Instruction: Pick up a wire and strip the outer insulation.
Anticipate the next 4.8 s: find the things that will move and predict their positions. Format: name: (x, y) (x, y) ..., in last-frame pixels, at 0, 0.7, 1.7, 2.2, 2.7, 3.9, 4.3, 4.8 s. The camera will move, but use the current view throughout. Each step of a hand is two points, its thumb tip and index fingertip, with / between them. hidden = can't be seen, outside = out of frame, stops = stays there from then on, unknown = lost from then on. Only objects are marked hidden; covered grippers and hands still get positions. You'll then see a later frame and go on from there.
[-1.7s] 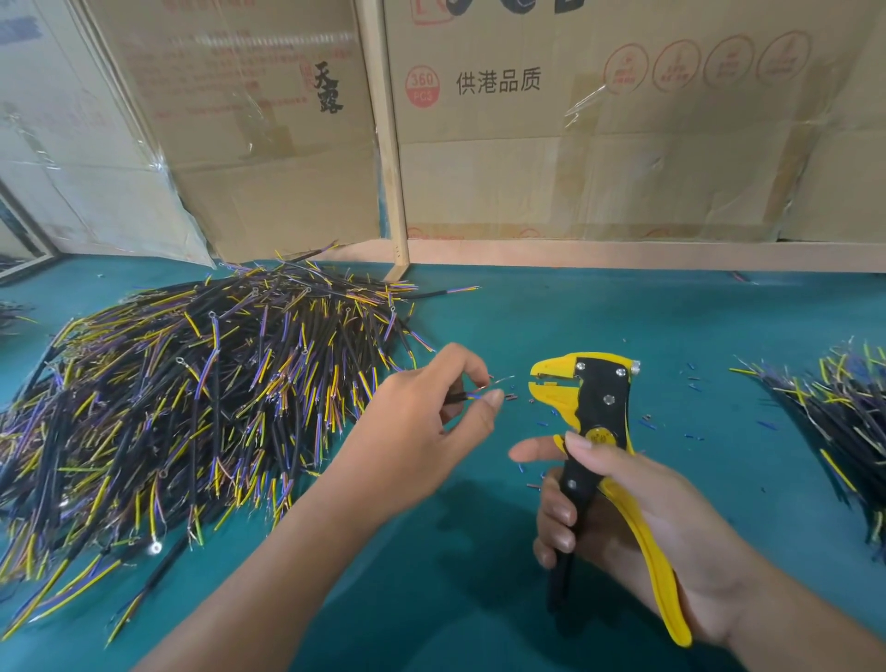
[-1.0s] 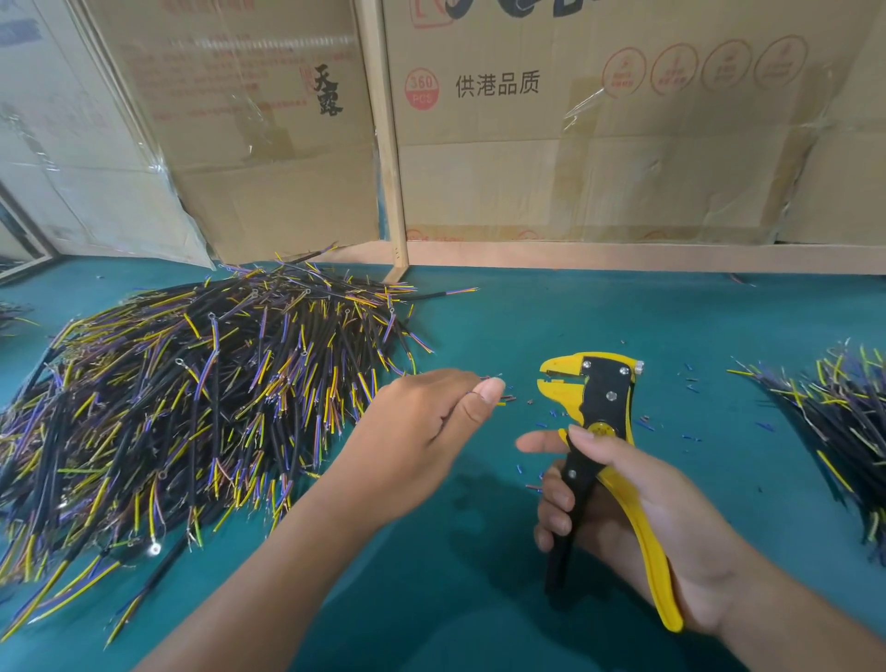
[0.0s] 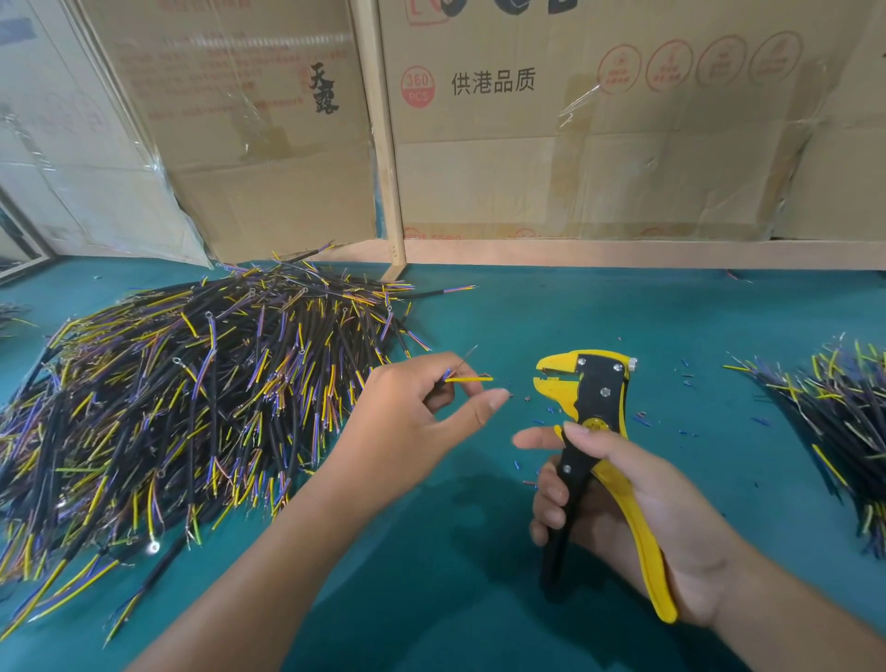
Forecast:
black cable with yellow and purple cores: (440, 382) (452, 367) (528, 397) hidden hidden hidden hidden hidden
black cable with yellow and purple cores: hidden hidden hidden (383, 428) hidden (414, 411) (493, 410) (459, 450)
left hand: (505, 393)/(473, 404) (465, 355)/(480, 399) (574, 324)/(604, 349) unknown
right hand: (558, 432)/(507, 448) (556, 433)/(508, 449) (558, 426)/(527, 453) unknown

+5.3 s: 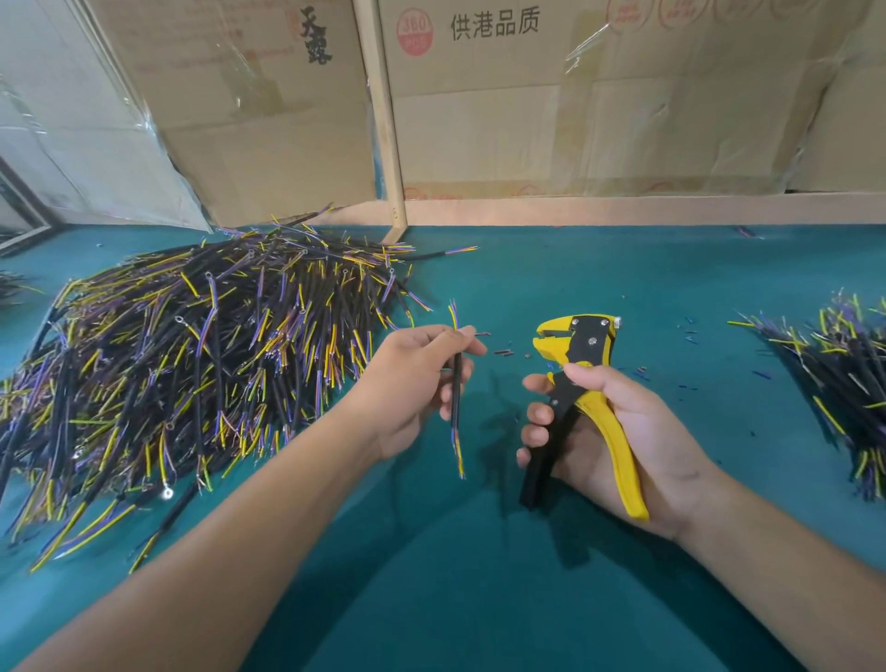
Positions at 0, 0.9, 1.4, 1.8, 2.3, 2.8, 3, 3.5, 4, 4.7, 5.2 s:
yellow and black wire stripper: (581, 374) (588, 371) (670, 352) (634, 357) (629, 358) (627, 358) (626, 358) (625, 358) (625, 357) (581, 389) (580, 396)
black cable with yellow and purple cores: (457, 388) (480, 433) (455, 356) (443, 383) (455, 372) (457, 371) (473, 348) (481, 337) (480, 342) (475, 349) (479, 356)
left hand: (468, 330)/(481, 356) (477, 436)/(491, 424) (468, 354)/(472, 358) (477, 329)/(490, 334) (482, 316)/(497, 327) (481, 320)/(486, 323) (489, 328)/(493, 324) (492, 330)/(485, 332) (497, 339)/(492, 330) (485, 349)/(487, 340) (488, 354)/(484, 337)
right hand: (559, 366)/(519, 384) (564, 362)/(525, 377) (649, 319)/(619, 333) (609, 334)/(576, 347) (605, 335)/(570, 351) (602, 338)/(568, 354) (601, 338)/(566, 354) (598, 341)/(564, 356) (601, 341)/(564, 356) (552, 417)/(520, 426) (548, 423)/(519, 436)

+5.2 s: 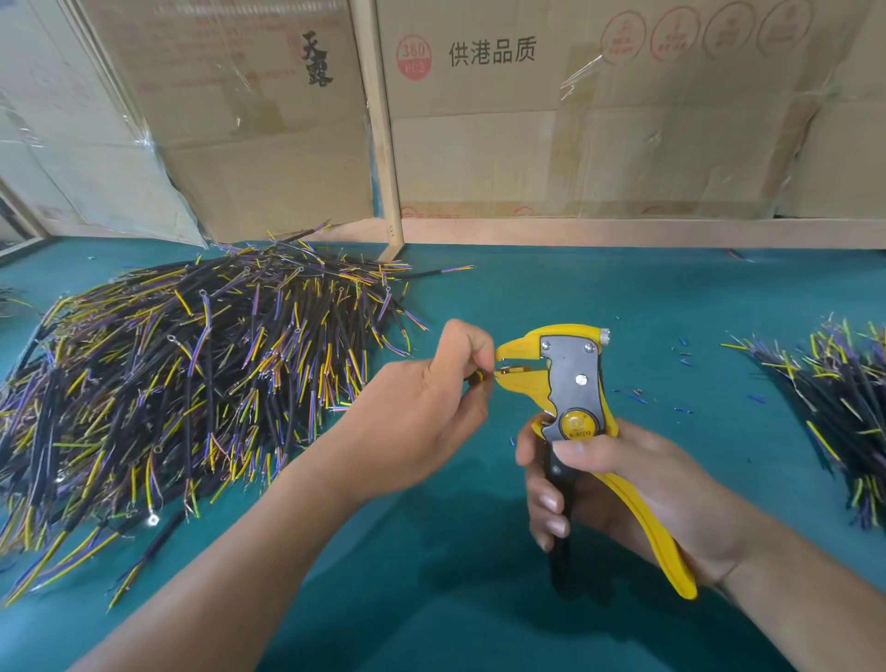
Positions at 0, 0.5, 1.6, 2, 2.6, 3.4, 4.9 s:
yellow and black wire stripper: (579, 425) (579, 430) (617, 392) (588, 408) (578, 418) (569, 427) (602, 402)
black cable with yellow and purple cores: (475, 377) (477, 377) (459, 364) (460, 361) (463, 356) (473, 369) (457, 372)
left hand: (486, 380)/(481, 363) (489, 381)/(479, 364) (476, 364)/(473, 359) (473, 363)/(471, 364) (474, 359)/(474, 363) (482, 369)/(480, 360) (492, 379)/(474, 346)
right hand: (547, 453)/(516, 465) (542, 448)/(512, 473) (588, 369)/(561, 450) (558, 403)/(528, 453) (554, 410)/(512, 463) (543, 431)/(478, 436) (554, 405)/(508, 415)

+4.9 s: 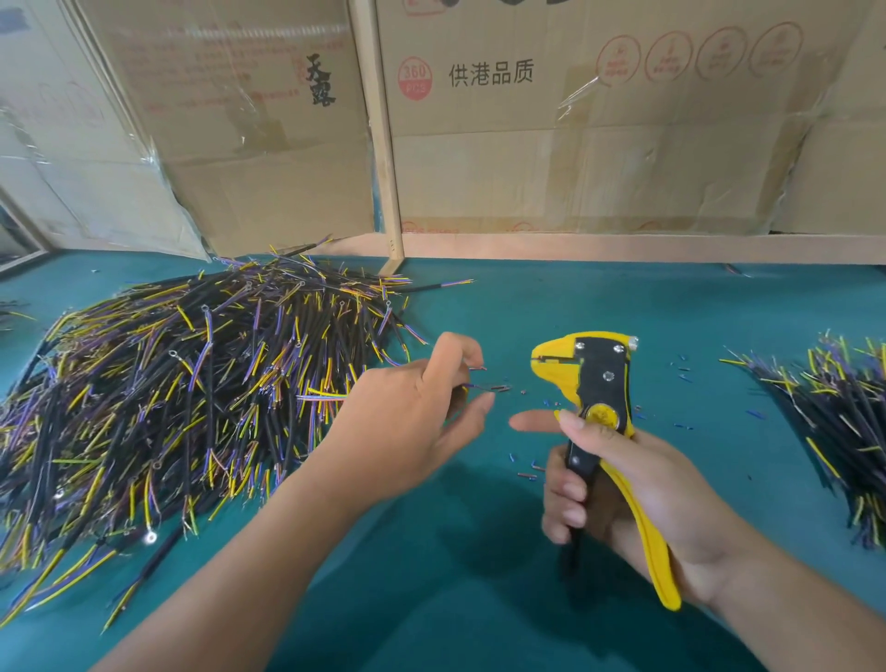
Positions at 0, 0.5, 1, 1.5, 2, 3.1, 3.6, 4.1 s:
black cable with yellow and purple cores: (457, 389) (462, 389) (436, 392) (428, 433) (437, 439) (671, 378) hidden hidden
left hand: (492, 396)/(473, 363) (499, 392)/(479, 364) (466, 357)/(460, 337) (452, 376)/(467, 348) (478, 357)/(508, 384) (701, 345)/(681, 391) unknown

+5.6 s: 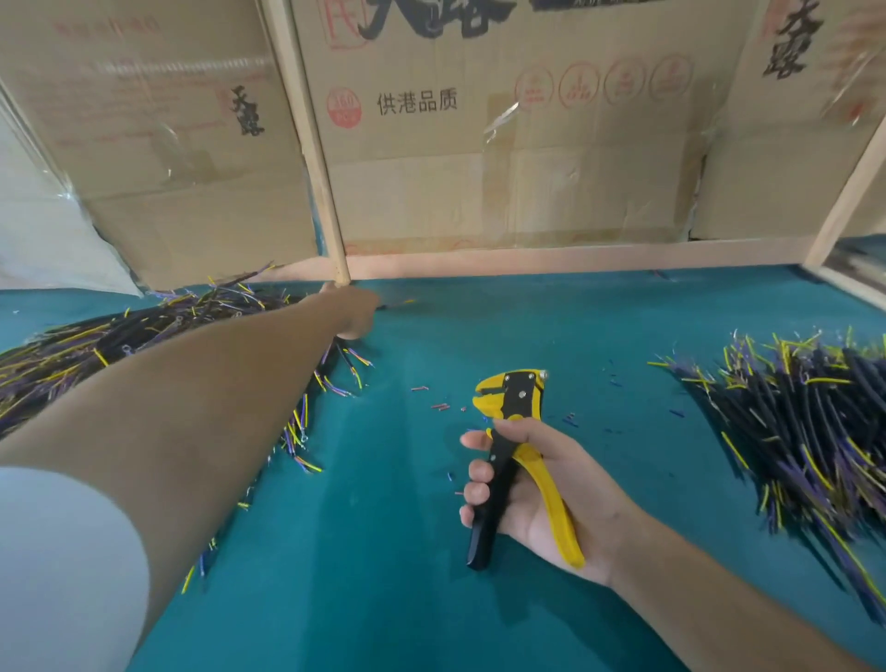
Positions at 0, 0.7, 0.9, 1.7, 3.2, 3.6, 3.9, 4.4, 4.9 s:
black cable with yellow and purple cores: (378, 306) (394, 313) (405, 259) (440, 548) (388, 412) (358, 389) (363, 397) (370, 402) (376, 402)
left hand: (358, 315)/(362, 315) (367, 307)/(364, 309) (397, 268)/(393, 256) (327, 346)/(332, 366) (395, 396)/(408, 391) (364, 374)/(358, 367) (365, 374)/(374, 366) (371, 379)/(375, 381) (387, 383)/(388, 383)

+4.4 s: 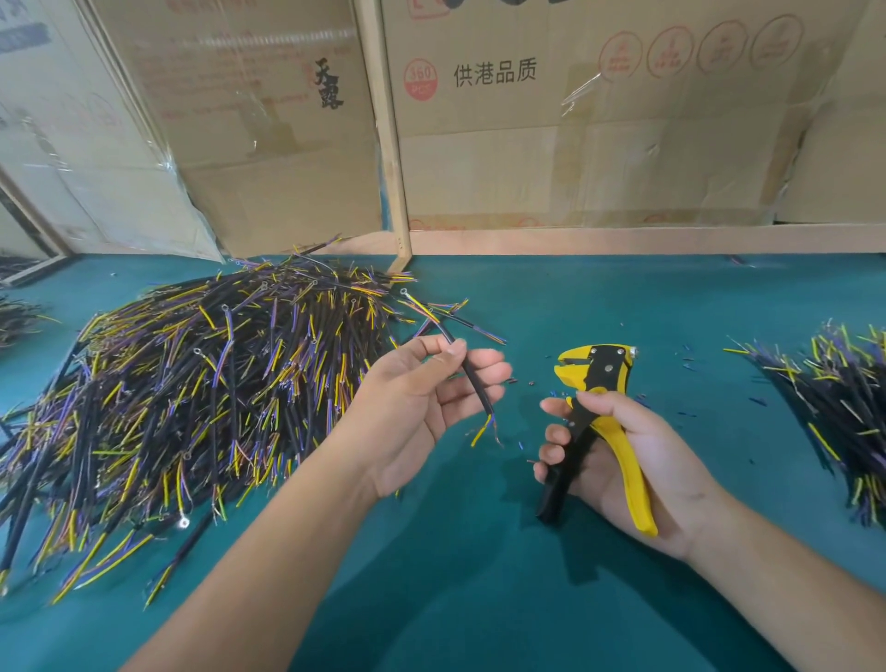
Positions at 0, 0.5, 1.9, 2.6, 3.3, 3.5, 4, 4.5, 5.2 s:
yellow and black wire stripper: (595, 402) (594, 401) (597, 409) (613, 394) (608, 398) (608, 399) (607, 398) (611, 398) (599, 404)
black cable with yellow and purple cores: (467, 366) (474, 366) (498, 409) (512, 407) (500, 410) (543, 404) (519, 398) (484, 390) (476, 349)
left hand: (462, 345)/(462, 349) (479, 350)/(475, 351) (479, 391)/(503, 376) (546, 410)/(549, 423) (534, 409)/(562, 377) (540, 406)/(568, 393) (540, 406)/(543, 403) (530, 389)/(525, 393) (482, 354)/(488, 344)
right hand: (569, 393)/(535, 403) (569, 393)/(532, 404) (542, 428)/(550, 441) (560, 410)/(554, 416) (549, 414)/(550, 428) (556, 416)/(548, 426) (554, 415)/(554, 434) (553, 414)/(558, 433) (548, 427)/(560, 444)

